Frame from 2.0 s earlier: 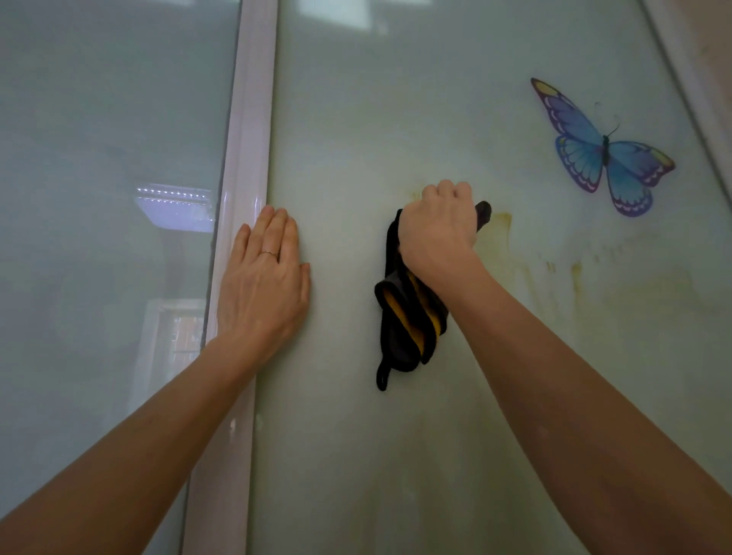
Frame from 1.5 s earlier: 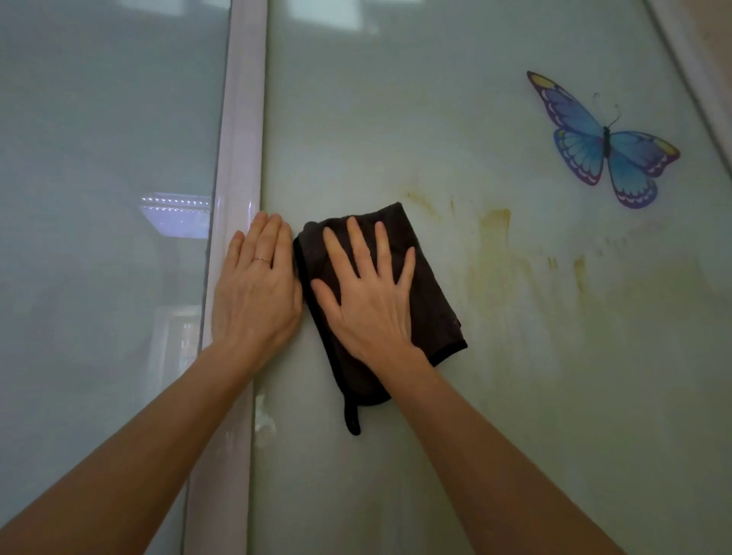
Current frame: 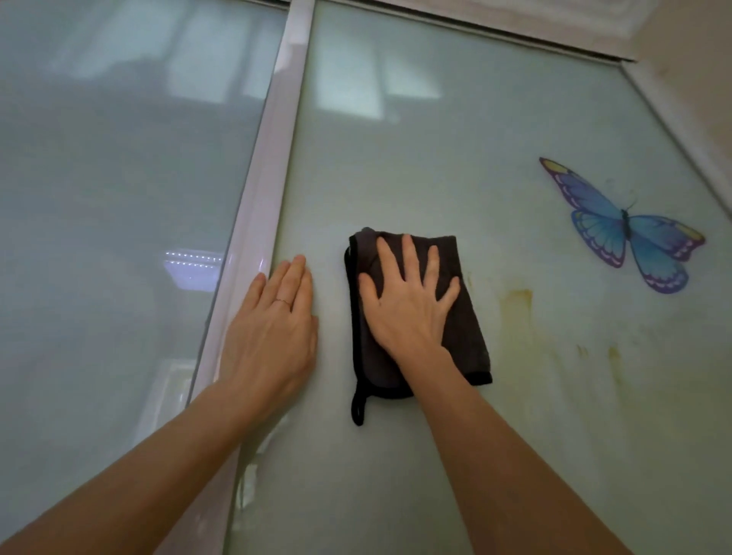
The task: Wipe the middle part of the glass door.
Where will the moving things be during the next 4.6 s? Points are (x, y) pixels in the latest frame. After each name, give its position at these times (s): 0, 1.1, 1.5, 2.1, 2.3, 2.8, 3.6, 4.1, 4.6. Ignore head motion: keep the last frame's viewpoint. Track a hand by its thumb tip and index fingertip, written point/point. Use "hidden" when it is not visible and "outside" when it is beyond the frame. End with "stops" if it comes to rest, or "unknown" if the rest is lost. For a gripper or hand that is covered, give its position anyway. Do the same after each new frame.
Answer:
dark gray cleaning cloth: (416, 312) (443, 324) (466, 325) (476, 350) (510, 358) (436, 413) (374, 548) outside outside
left hand: (308, 311)/(294, 273) (331, 301)/(313, 259) (329, 301)/(309, 262) (331, 301)/(310, 260) (334, 302)/(313, 259) (329, 297)/(314, 255) (325, 299)/(313, 258) stops
right hand: (366, 274)/(384, 234) (390, 288)/(417, 247) (415, 287)/(436, 248) (420, 316)/(439, 274) (466, 315)/(495, 283) (394, 368)/(425, 330) (313, 502)/(338, 426) (273, 551)/(299, 459) (342, 529)/(380, 451)

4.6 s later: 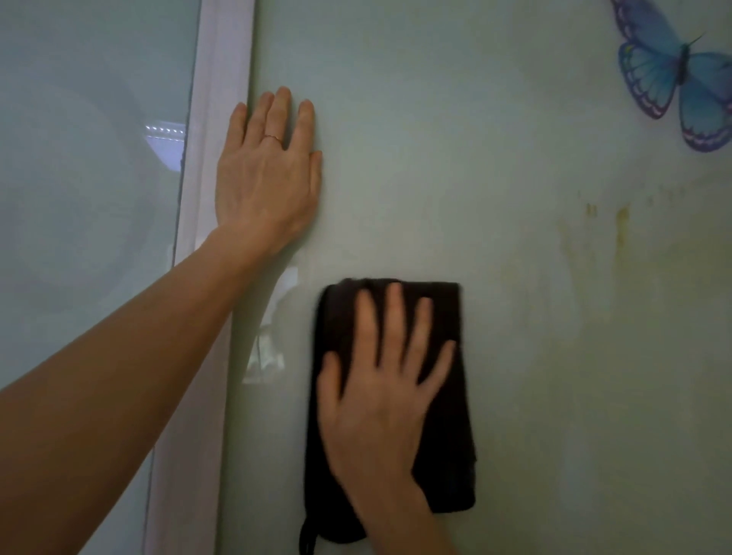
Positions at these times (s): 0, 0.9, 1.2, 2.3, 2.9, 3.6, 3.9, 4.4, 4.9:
dark gray cleaning cloth: (390, 403) (476, 299) (515, 277) (543, 299) (553, 304) (513, 341) (575, 302) (579, 312) (601, 331)
left hand: (312, 145)/(295, 92) (313, 149)/(296, 95) (314, 146)/(297, 92) (397, 251)/(384, 201) (399, 247)/(383, 196) (401, 251)/(383, 197) (404, 252)/(384, 199) (494, 255)/(489, 209) (514, 252)/(510, 205)
right hand: (336, 355)/(373, 295) (430, 254)/(464, 211) (463, 239)/(490, 192) (488, 265)/(505, 219) (513, 259)/(545, 222) (458, 307)/(481, 255) (533, 261)/(561, 220) (539, 269)/(564, 229) (546, 298)/(560, 251)

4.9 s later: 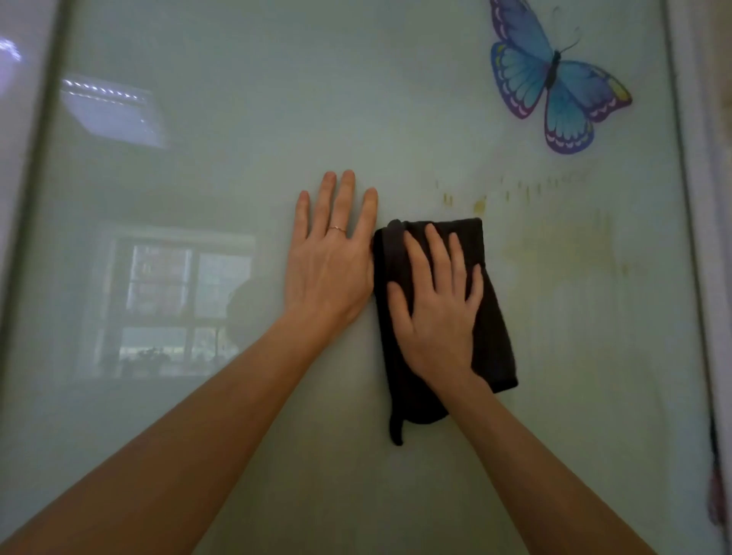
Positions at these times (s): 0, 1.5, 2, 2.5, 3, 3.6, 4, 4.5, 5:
dark gray cleaning cloth: (441, 316) (473, 324) (476, 240) (488, 243) (509, 246) (523, 257) (530, 268) (552, 281) (568, 298)
left hand: (365, 236)/(362, 188) (367, 235)/(361, 188) (366, 236)/(364, 190) (362, 232)/(358, 186) (418, 218)/(402, 166) (455, 205)/(437, 160) (459, 204)/(450, 162) stops
right hand: (394, 283)/(411, 237) (432, 296)/(448, 246) (441, 205)/(460, 167) (449, 211)/(471, 168) (472, 216)/(487, 174) (487, 220)/(503, 180) (495, 231)/(518, 194) (513, 255)/(526, 212) (530, 266)/(544, 226)

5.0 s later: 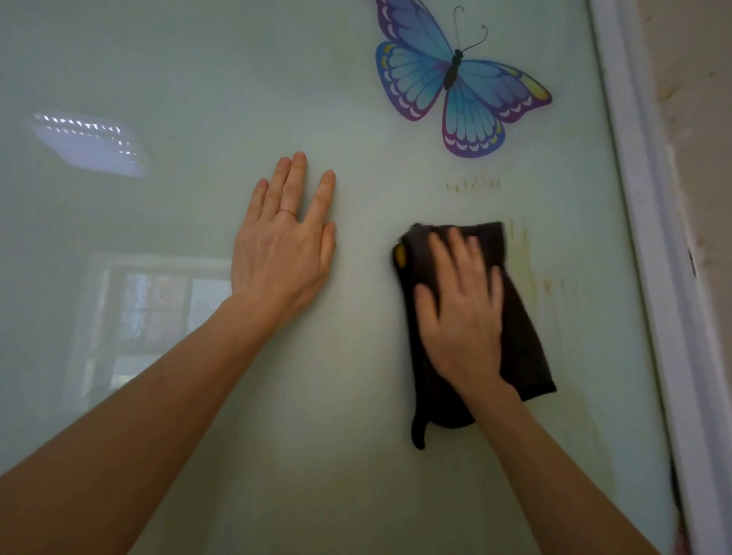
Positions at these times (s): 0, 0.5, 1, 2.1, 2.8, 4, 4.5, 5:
dark gray cleaning cloth: (470, 322) (494, 314) (460, 268) (502, 252) (546, 262) (587, 326) (586, 370) (585, 374)
left hand: (327, 220)/(321, 171) (326, 222)/(320, 173) (365, 218)/(353, 176) (412, 220)/(406, 172) (444, 242)/(435, 195) (466, 251)/(456, 203) stops
right hand: (424, 285)/(442, 238) (459, 267)/(485, 231) (414, 239)/(415, 193) (457, 215)/(480, 174) (514, 223)/(540, 189) (548, 288)/(568, 246) (537, 338)/(551, 294) (551, 328)/(575, 292)

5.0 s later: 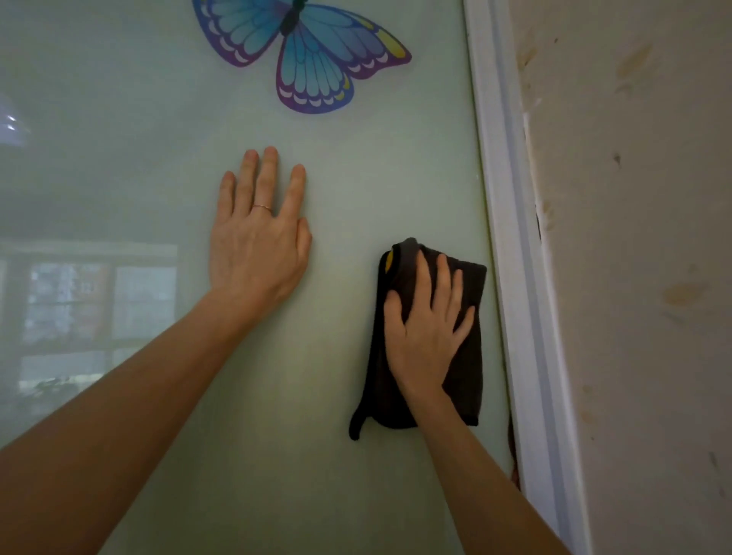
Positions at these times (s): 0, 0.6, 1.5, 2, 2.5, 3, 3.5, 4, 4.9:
dark gray cleaning cloth: (427, 339) (355, 343) (378, 399) (426, 393) (430, 411) (469, 412) (442, 411) (428, 399) (311, 369)
left hand: (298, 215)/(291, 164) (286, 209)/(285, 167) (273, 210)/(273, 166) (283, 210)/(279, 164) (282, 212)/(278, 162) (284, 213)/(282, 164) (282, 215)/(278, 165) (288, 218)/(281, 170) (166, 231)/(164, 179)
right hand: (394, 294)/(422, 257) (304, 312)/(319, 259) (329, 376)/(339, 322) (394, 342)/(422, 304) (390, 373)/(410, 328) (440, 367)/(467, 331) (406, 370)/(431, 327) (395, 355)/(422, 314) (272, 321)/(310, 276)

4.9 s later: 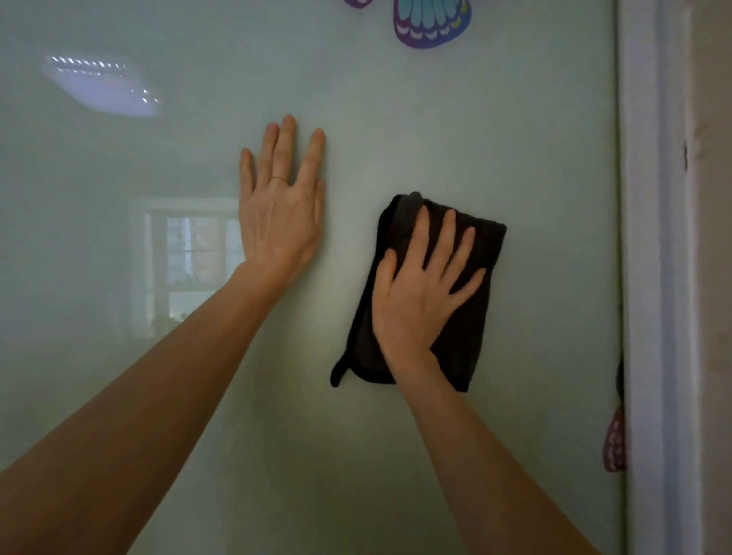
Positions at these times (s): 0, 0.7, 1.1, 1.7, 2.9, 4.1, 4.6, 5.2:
dark gray cleaning cloth: (427, 296) (351, 314) (340, 299) (339, 279) (244, 302) (112, 344) (134, 354) (77, 377)
left hand: (311, 175)/(308, 129) (261, 188)/(262, 141) (244, 196)/(240, 147) (178, 224)/(175, 174) (99, 235)/(101, 185) outside outside outside
right hand: (394, 253)/(426, 214) (306, 285)/(325, 233) (295, 262)/(321, 212) (299, 239)/(322, 193) (199, 257)/(232, 210) (61, 312)/(68, 257) (92, 312)/(116, 261) (28, 340)/(42, 284)

